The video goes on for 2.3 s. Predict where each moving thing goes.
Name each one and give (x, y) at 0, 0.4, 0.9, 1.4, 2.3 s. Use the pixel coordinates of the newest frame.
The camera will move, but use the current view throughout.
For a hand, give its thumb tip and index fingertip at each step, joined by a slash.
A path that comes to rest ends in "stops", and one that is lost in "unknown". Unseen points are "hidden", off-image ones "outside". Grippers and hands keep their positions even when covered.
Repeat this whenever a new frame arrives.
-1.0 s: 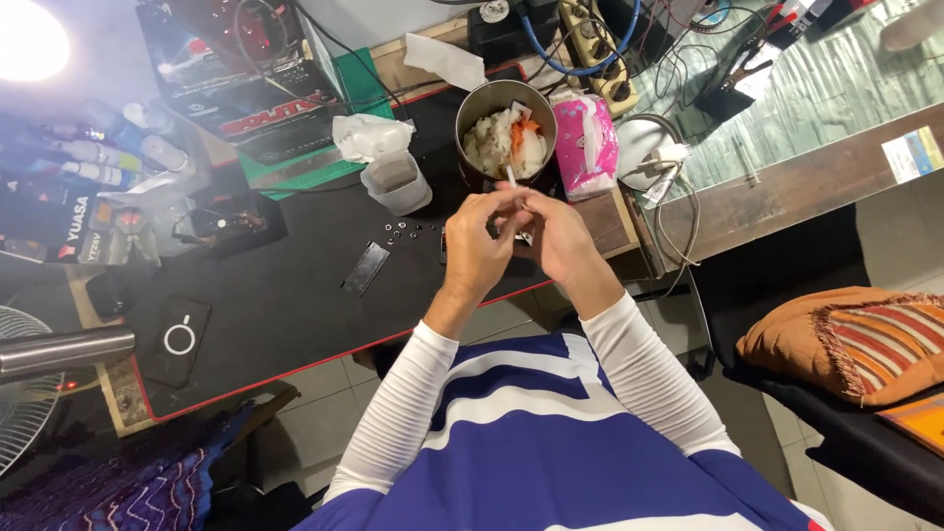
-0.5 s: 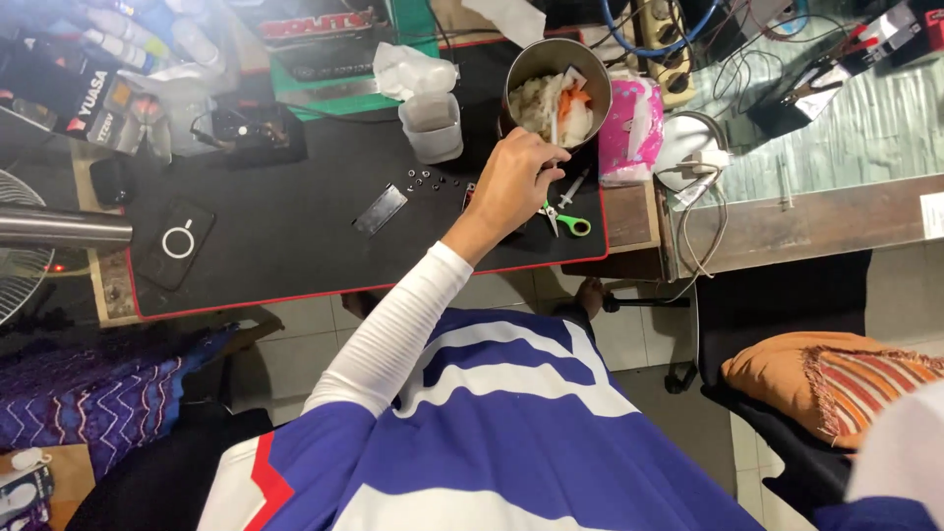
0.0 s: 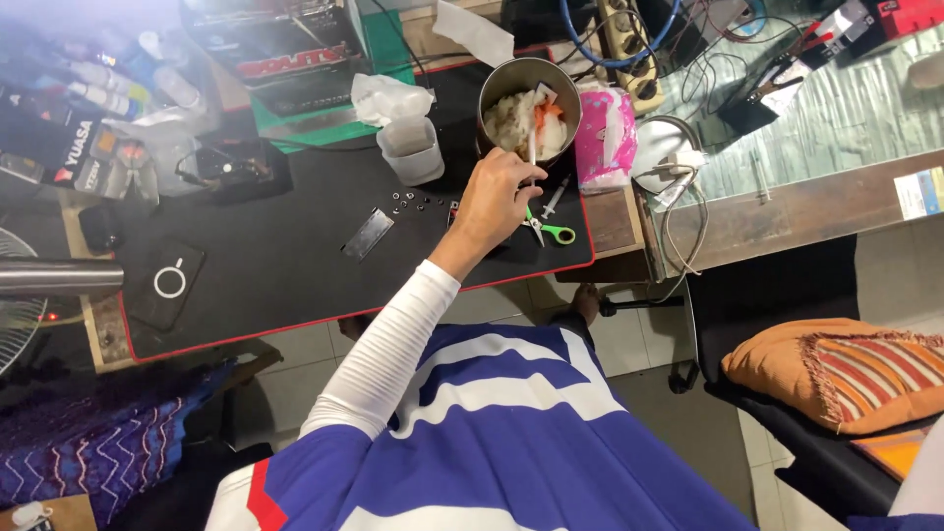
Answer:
left hand: (540, 189)/(542, 180) (542, 193)/(545, 183) (534, 186)/(532, 176) (519, 218)/(523, 214) (527, 210)/(532, 206)
right hand: (707, 222)/(715, 195) (691, 242)/(698, 222) (624, 209)/(629, 187) (522, 238)/(516, 214) (513, 216)/(519, 222)

